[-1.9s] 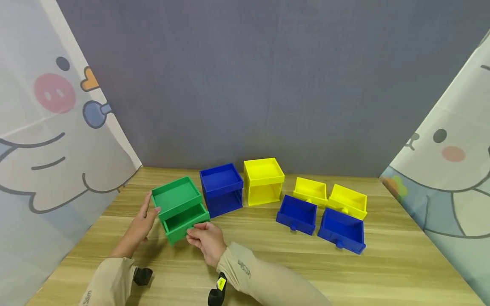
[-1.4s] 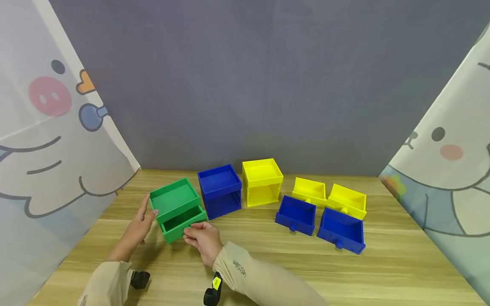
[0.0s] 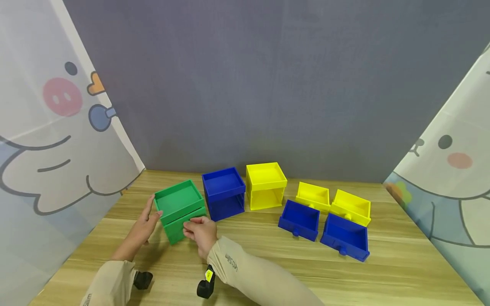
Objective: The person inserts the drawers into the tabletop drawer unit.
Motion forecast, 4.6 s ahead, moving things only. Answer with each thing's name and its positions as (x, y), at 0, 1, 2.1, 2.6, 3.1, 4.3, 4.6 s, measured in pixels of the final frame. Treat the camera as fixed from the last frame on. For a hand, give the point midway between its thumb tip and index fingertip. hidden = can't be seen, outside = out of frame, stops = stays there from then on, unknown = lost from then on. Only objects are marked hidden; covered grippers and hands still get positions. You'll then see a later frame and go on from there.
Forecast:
left hand: (150, 204) (150, 205) (179, 185) (201, 171) (202, 179) (203, 185) (203, 186)
right hand: (180, 227) (185, 224) (273, 226) (306, 231) (308, 237) (298, 238) (295, 235)

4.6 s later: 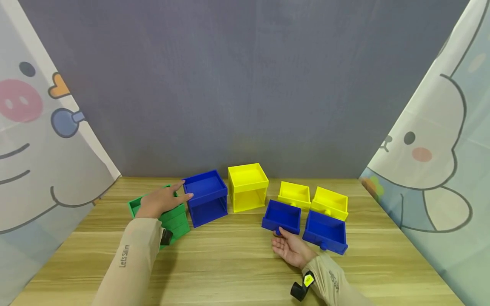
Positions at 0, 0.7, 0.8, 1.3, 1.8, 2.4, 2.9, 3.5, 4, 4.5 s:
blue plastic drawer: (282, 218) (276, 220) (273, 220) (257, 225) (234, 226) (221, 225) (217, 223) stops
right hand: (279, 234) (277, 238) (274, 239) (263, 244) (241, 245) (225, 244) (220, 243) stops

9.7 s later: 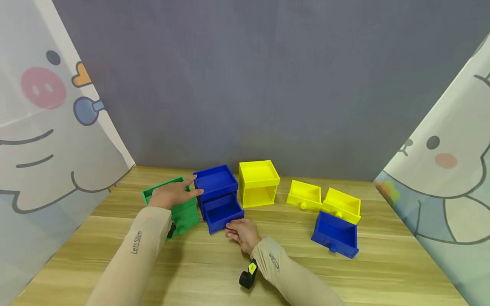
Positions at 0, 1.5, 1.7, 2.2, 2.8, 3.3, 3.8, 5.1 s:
right hand: (224, 228) (220, 221) (220, 220) stops

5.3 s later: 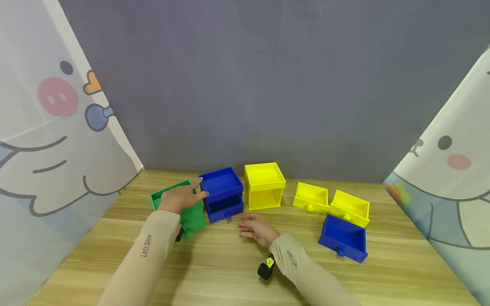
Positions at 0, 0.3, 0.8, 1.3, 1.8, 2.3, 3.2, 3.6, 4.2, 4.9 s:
blue plastic drawer: (343, 238) (343, 238) (343, 238) (343, 238) (343, 236) (343, 236) (343, 235) (339, 235) (320, 226) (293, 225)
right hand: (238, 225) (280, 233) (327, 252) (337, 262) (341, 260) (338, 256) (340, 256) (338, 257) (322, 249) (295, 248)

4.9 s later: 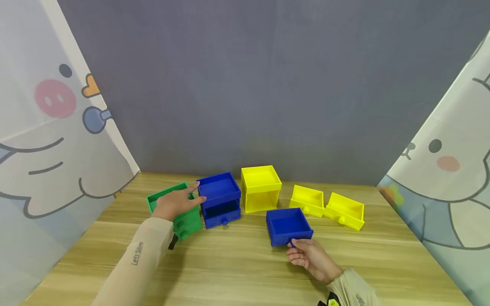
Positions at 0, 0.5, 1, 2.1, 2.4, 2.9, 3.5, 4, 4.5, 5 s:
blue plastic drawer: (289, 226) (271, 224) (248, 223) (231, 219) (230, 220) (230, 219) (227, 218) (225, 216) stops
right hand: (290, 249) (272, 248) (249, 246) (230, 243) (230, 244) (228, 242) (225, 242) (222, 238) (221, 233) (220, 230)

